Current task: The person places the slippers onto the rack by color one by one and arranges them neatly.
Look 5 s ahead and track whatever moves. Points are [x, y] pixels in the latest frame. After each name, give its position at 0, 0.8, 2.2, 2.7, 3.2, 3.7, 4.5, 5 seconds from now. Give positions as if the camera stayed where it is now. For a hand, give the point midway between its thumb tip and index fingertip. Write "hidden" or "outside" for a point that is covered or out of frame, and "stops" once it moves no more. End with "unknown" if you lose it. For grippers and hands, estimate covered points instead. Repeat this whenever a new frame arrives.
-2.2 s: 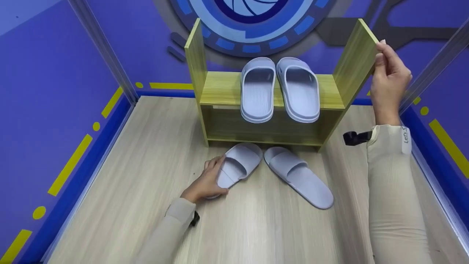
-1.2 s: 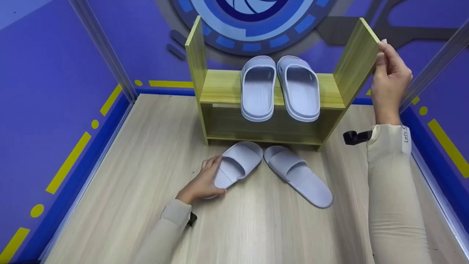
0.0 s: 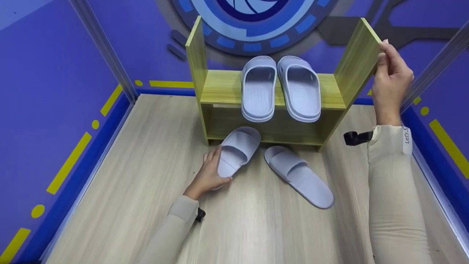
gray slide slipper: [234, 155] [242, 147] [244, 138] [245, 134] [247, 132] [247, 130] [250, 130] [252, 129]
left hand: [228, 164] [240, 154] [246, 146] [248, 144] [249, 140] [249, 146] [254, 144] [255, 141]

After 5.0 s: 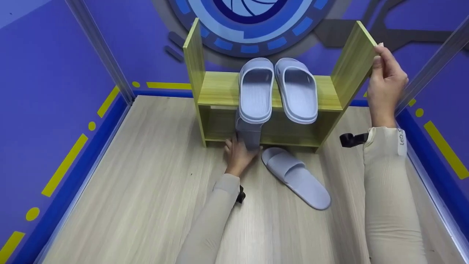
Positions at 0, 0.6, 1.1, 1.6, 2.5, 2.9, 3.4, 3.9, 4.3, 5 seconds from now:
left hand: [252, 142] [251, 140] [241, 136] [217, 119] [183, 54] [190, 42] [194, 50] stops
right hand: [374, 55] [375, 55] [382, 62] [359, 111] [308, 170] [300, 176] [298, 177] stops

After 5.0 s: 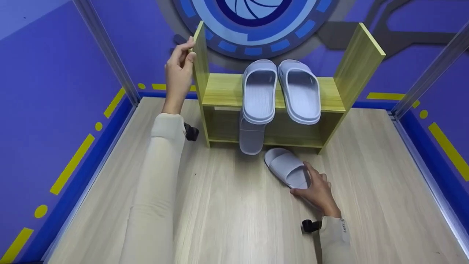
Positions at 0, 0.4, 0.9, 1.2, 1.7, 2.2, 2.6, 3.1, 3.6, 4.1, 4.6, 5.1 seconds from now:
gray slide slipper: [298, 177] [298, 177] [299, 178] [299, 177] [300, 176] [300, 168] [298, 161] [293, 153] [292, 148] [290, 143] [289, 141] [287, 139]
right hand: [300, 178] [300, 178] [301, 179] [303, 178] [304, 176] [304, 169] [303, 163] [298, 155] [295, 150] [293, 144] [293, 143] [292, 139]

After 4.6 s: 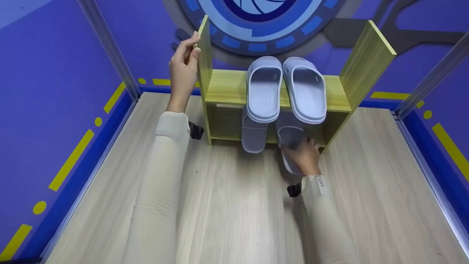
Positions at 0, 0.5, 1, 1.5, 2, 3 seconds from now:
gray slide slipper: [292, 140] [290, 138] [289, 135] [288, 133] stops
right hand: [296, 142] [295, 138] [293, 134] [291, 132] [289, 131] [290, 126]

